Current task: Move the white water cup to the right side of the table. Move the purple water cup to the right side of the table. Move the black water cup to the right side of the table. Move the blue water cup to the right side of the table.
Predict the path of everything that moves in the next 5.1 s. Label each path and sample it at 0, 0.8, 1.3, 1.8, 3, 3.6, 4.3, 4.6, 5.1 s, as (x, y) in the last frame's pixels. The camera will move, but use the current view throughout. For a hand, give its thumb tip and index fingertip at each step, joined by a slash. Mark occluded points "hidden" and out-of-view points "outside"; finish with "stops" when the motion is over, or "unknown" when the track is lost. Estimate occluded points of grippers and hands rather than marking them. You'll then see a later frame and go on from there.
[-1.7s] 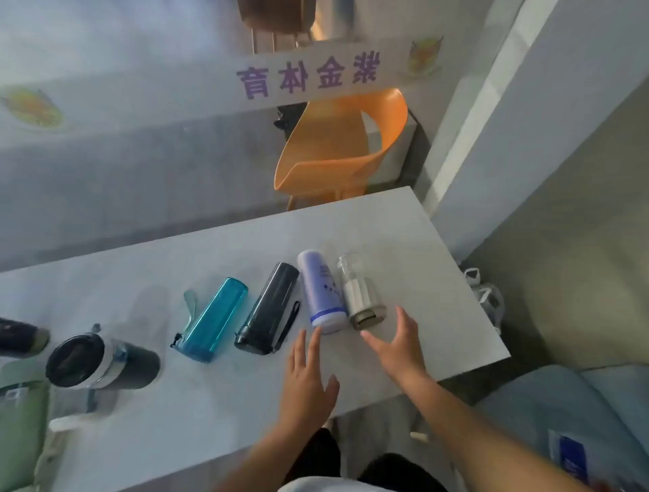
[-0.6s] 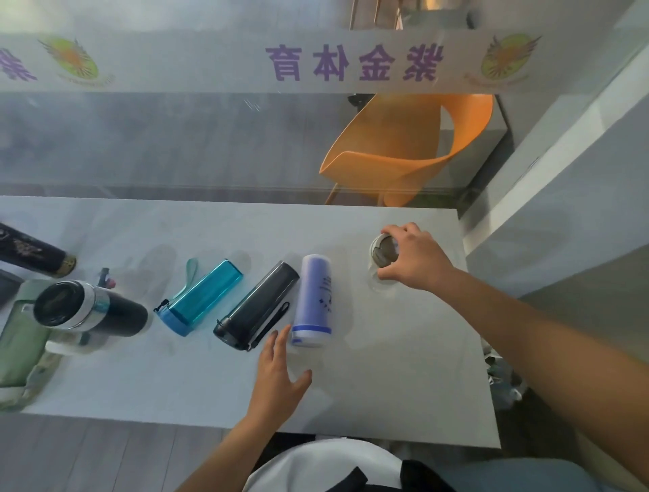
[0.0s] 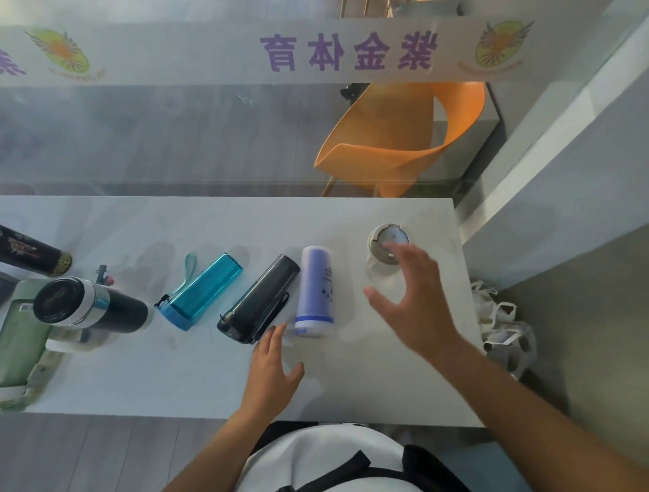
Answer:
lavender cup with blue ring: (315, 290) (315, 288) (321, 261) (318, 257) (325, 255) stops
smoky black bottle with wrist strap: (260, 299) (260, 299) (260, 299) (260, 299) (256, 283) (268, 231) stops
left hand: (302, 361)/(283, 322) (262, 388)/(265, 351) (245, 393)/(256, 355) (241, 396)/(255, 357) (249, 311)/(225, 275) (274, 230)/(262, 198) (204, 341)/(176, 313) (167, 401)/(133, 376) (137, 396)/(124, 358)
right hand: (368, 287)/(386, 248) (283, 326)/(331, 299) (306, 281)/(329, 249) (307, 260)/(314, 219) (304, 370)/(313, 328) (306, 375)/(313, 332) (270, 377)/(276, 338) (205, 367)/(189, 326) (188, 331)/(147, 308)

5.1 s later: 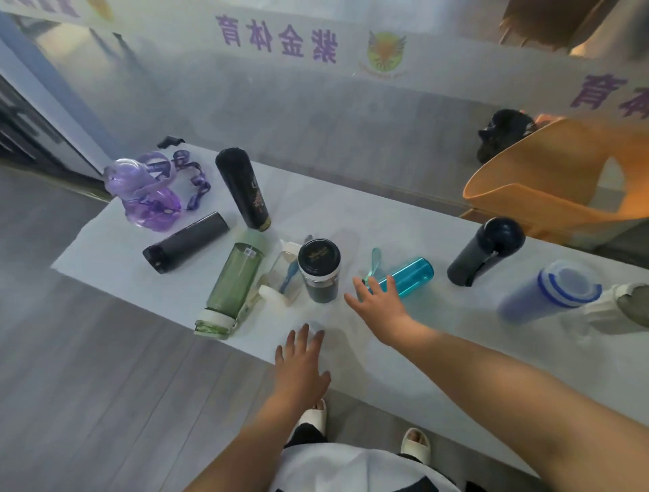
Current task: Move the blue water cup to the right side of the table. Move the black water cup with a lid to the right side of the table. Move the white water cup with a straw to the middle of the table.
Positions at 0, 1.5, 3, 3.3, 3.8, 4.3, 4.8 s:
teal blue bottle: (402, 280) (415, 250) stops
clear cup with white lid and straw: (284, 274) (284, 274) (292, 262) (301, 257) (314, 254) (329, 270) (331, 270)
left hand: (328, 366)/(319, 326) (304, 371)/(317, 332) (296, 281)/(288, 260) (321, 273)/(289, 246) (336, 270)/(301, 230) (348, 292)/(311, 244) (241, 327)/(204, 303)
right hand: (382, 321)/(349, 288) (313, 287)/(337, 237) (334, 250)/(356, 214) (359, 337)/(365, 299) (369, 343)/(376, 304) (368, 342)/(375, 304) (314, 359)/(319, 319)

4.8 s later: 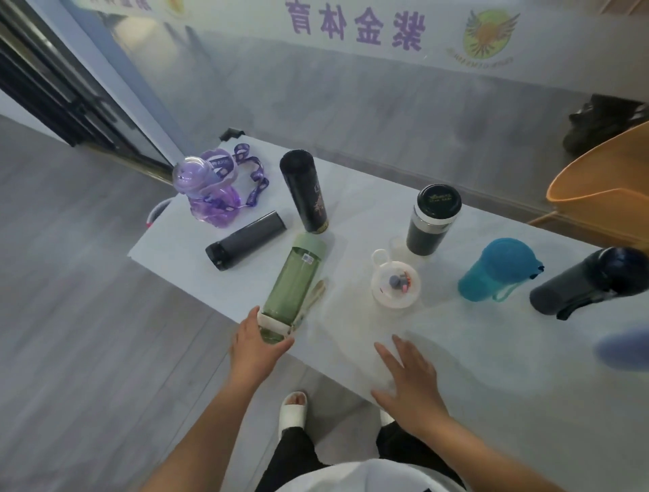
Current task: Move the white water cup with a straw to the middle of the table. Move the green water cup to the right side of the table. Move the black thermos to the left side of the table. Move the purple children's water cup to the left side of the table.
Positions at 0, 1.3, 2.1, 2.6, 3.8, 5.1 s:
green bottle with beige strap: (292, 286) (321, 234) (314, 230) stops
short black thermos: (245, 240) (245, 240) (245, 240) (246, 240) (228, 224) (222, 218)
purple children's bottle with lanyard: (207, 188) (207, 188) (207, 188) (207, 188) (207, 188) (199, 153)
left hand: (297, 338)/(262, 308) (316, 231)/(332, 187) (191, 265)/(189, 248) (184, 275)/(180, 247) (176, 218)/(173, 188) (202, 167)/(182, 133)
right hand: (371, 382)/(378, 338) (326, 362)/(346, 329) (239, 309)/(243, 274) (231, 258)/(217, 234) (193, 222)/(230, 200) (195, 204)/(214, 191)

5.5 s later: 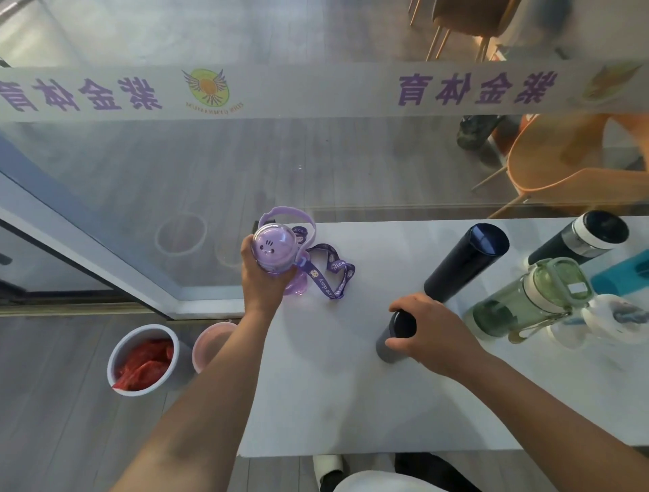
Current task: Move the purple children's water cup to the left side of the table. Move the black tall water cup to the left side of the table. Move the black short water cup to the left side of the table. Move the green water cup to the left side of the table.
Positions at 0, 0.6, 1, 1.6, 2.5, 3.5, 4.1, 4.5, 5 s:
short black thermos: (396, 336) (407, 333) (407, 333) (407, 333) (407, 333) (405, 334) (400, 256) (396, 253) (396, 252)
tall black thermos with gold decoration: (465, 263) (455, 271) (427, 271) (344, 251) (347, 247) stops
left hand: (301, 268)/(259, 238) (335, 349)/(291, 323) (326, 368)/(291, 335) (324, 372)/(294, 336) (314, 384)/(298, 342) (339, 371)/(318, 333) (350, 373)/(322, 330) stops
right hand: (387, 337)/(388, 307) (454, 261)/(456, 212) (439, 259)/(430, 235) (339, 239)/(331, 223) (347, 246)/(345, 204) (397, 360)/(404, 301) (399, 257)/(407, 218) (395, 255)/(398, 215) (397, 255)/(399, 214)

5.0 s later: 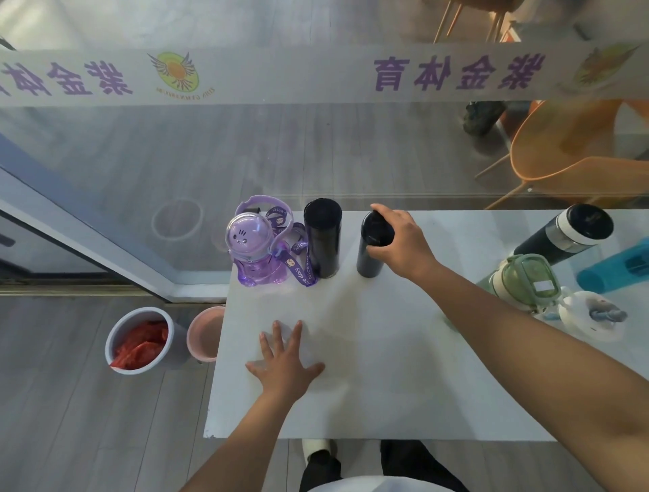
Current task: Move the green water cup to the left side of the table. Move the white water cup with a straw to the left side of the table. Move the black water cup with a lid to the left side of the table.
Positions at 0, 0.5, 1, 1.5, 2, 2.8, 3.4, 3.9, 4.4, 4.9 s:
clear cup with white lid and straw: (585, 315) (585, 315) (585, 315) (585, 315) (585, 315) (585, 315) (585, 315) (585, 315) (590, 318) (557, 287)
green bottle with beige strap: (514, 286) (514, 286) (514, 286) (512, 295) (472, 255) (449, 233) (445, 231) stops
left hand: (324, 361)/(298, 320) (322, 362)/(298, 321) (342, 352)/(327, 311) (386, 361)/(373, 318) (397, 364)/(376, 322) (392, 366)/(378, 324) (393, 366)/(379, 323) (446, 354)/(429, 317) (576, 372)/(541, 306) (537, 350)/(503, 307)
right hand: (370, 247)/(374, 206) (373, 246)/(379, 204) (441, 261)/(465, 216) (498, 304)/(540, 257) (465, 259)/(482, 213) (450, 239)/(463, 192) (448, 238)/(463, 190) (586, 274)/(602, 252) (604, 324)/(617, 305) (558, 312)/(566, 268)

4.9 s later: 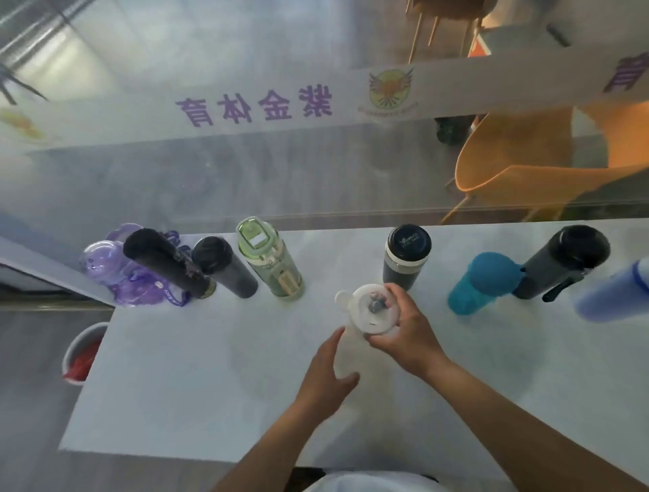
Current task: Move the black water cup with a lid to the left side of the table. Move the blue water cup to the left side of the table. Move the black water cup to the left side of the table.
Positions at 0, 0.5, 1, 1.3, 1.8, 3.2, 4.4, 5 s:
teal blue bottle: (484, 282) (484, 282) (484, 282) (484, 282) (484, 282) (487, 284) (480, 263) (480, 263)
clear cup with white lid and straw: (372, 310) (333, 267) (337, 267) stops
left hand: (359, 375)/(339, 329) (317, 408)/(291, 363) (311, 406)/(293, 363) (305, 396)/(294, 355) (308, 393)/(302, 349) (410, 301)/(414, 247) (568, 343)/(572, 298) (617, 275)/(600, 227)
right hand: (360, 337)/(375, 291) (325, 288)/(340, 259) (324, 287)/(344, 256) (348, 307)/(367, 280) (385, 262)/(406, 224) (466, 302)/(491, 280) (610, 386)/(633, 375) (628, 315)/outside

